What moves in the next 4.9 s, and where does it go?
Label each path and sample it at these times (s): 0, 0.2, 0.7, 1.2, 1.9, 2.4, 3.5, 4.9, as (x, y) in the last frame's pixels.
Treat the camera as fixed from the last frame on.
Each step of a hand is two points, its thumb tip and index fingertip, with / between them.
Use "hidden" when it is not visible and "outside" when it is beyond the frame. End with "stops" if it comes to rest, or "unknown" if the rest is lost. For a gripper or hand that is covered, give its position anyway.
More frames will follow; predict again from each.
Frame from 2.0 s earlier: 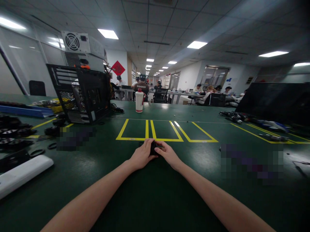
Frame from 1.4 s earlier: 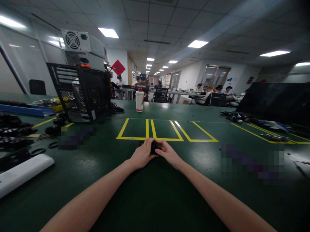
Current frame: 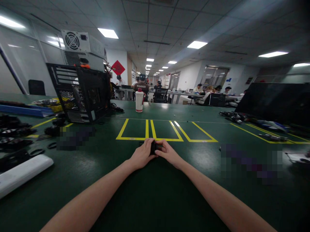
small black plastic part: (153, 148) (153, 148) (153, 148) (154, 149) (153, 148) (153, 149) (153, 148) (130, 173)
left hand: (156, 155)/(156, 140) (156, 155)/(156, 141) (155, 155)/(156, 141) (156, 155)/(156, 141) (156, 155)/(156, 140) (156, 155)/(156, 140) (155, 155)/(155, 141) (133, 184)/(134, 161)
right hand: (157, 151)/(156, 144) (157, 149)/(156, 144) (157, 149)/(157, 144) (158, 149)/(157, 144) (157, 149)/(157, 143) (158, 150)/(157, 143) (160, 154)/(159, 146) (158, 190)/(154, 172)

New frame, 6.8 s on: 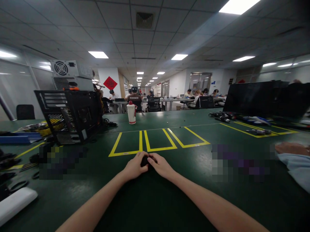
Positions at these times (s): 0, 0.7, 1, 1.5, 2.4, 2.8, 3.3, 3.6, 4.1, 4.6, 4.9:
left hand: (147, 166)/(148, 157) (151, 167)/(150, 150) (148, 167)/(147, 151) stops

